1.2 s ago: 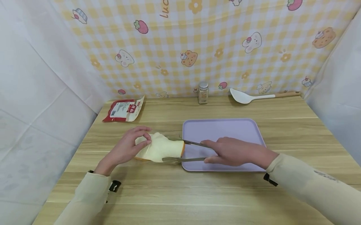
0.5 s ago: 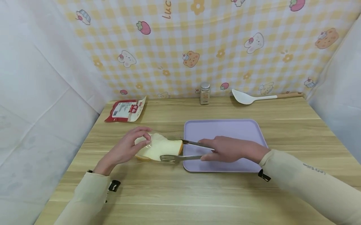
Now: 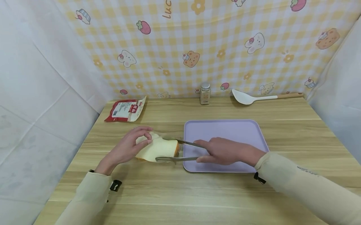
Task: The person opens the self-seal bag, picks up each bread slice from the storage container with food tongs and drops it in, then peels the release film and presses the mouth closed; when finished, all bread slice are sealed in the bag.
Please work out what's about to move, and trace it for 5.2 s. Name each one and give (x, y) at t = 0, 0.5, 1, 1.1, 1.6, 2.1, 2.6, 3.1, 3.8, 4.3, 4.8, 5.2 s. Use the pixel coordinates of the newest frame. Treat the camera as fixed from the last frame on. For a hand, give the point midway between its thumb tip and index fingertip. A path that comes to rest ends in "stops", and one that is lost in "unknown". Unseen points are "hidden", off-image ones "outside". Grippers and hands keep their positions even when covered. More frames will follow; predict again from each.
metal food tongs: (190, 151) (186, 152) (182, 152) (182, 152) (179, 151) (174, 150) (172, 150) (171, 150) (176, 150) (187, 152) (193, 154) (188, 152)
white bread slice: (159, 149) (155, 151) (152, 150) (152, 150) (152, 148) (150, 147) (148, 146) (150, 147) (153, 146) (154, 147) (155, 147) (152, 147)
right hand: (194, 153) (190, 155) (185, 153) (185, 153) (182, 152) (178, 153) (176, 152) (175, 151) (180, 151) (190, 154) (195, 156) (190, 155)

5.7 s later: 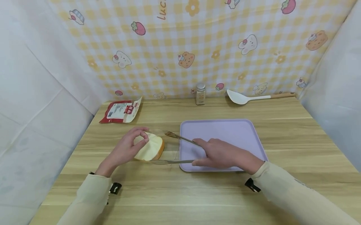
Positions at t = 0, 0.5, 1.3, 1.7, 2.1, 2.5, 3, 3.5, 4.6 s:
metal food tongs: (189, 152) (195, 153) (236, 142) (272, 137) (295, 142) (294, 142) (294, 146) (295, 149) (289, 150)
clear self-seal bag: (149, 147) (149, 147) (148, 147) (145, 144) (145, 146) (145, 147) stops
white bread slice: (148, 147) (148, 147) (144, 146) (141, 144) (142, 145) (142, 145) (139, 143) stops
left hand: (144, 141) (143, 140) (136, 136) (133, 135) (142, 140) (149, 141) (152, 135) (165, 131) (166, 134)
right hand: (191, 153) (197, 155) (239, 145) (276, 144) (304, 150) (301, 155) (299, 157) (300, 159) (264, 133)

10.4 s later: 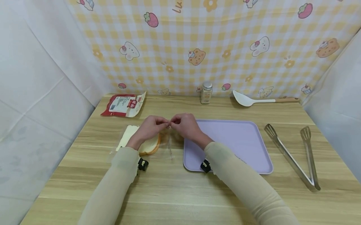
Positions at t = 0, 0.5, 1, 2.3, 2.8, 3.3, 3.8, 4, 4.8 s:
right hand: (167, 124) (169, 124) (170, 124) (168, 126) (169, 125) (168, 127) (169, 126) (169, 125) (174, 130)

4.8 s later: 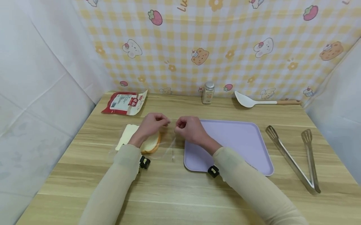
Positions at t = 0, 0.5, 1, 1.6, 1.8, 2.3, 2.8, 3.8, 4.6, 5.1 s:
thin clear release film strip: (173, 144) (174, 147) (175, 149) (182, 151) (183, 154) (190, 167) (196, 175) (267, 174) (287, 172) (276, 172)
right hand: (175, 129) (178, 137) (183, 144) (195, 157) (197, 162) (208, 179) (220, 193) (292, 174) (303, 155) (276, 147)

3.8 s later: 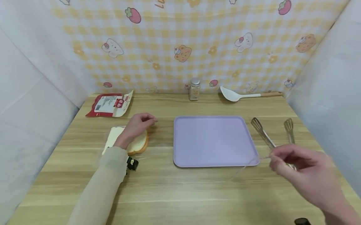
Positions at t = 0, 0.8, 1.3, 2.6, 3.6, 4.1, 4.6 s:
thin clear release film strip: (251, 164) (271, 162) (262, 163) (265, 167) stops
left hand: (153, 120) (154, 120) (154, 116) (145, 122) (145, 125) (141, 119) (128, 109)
right hand: (273, 162) (284, 144) (260, 138) (150, 181) (140, 157) (144, 157) (153, 142)

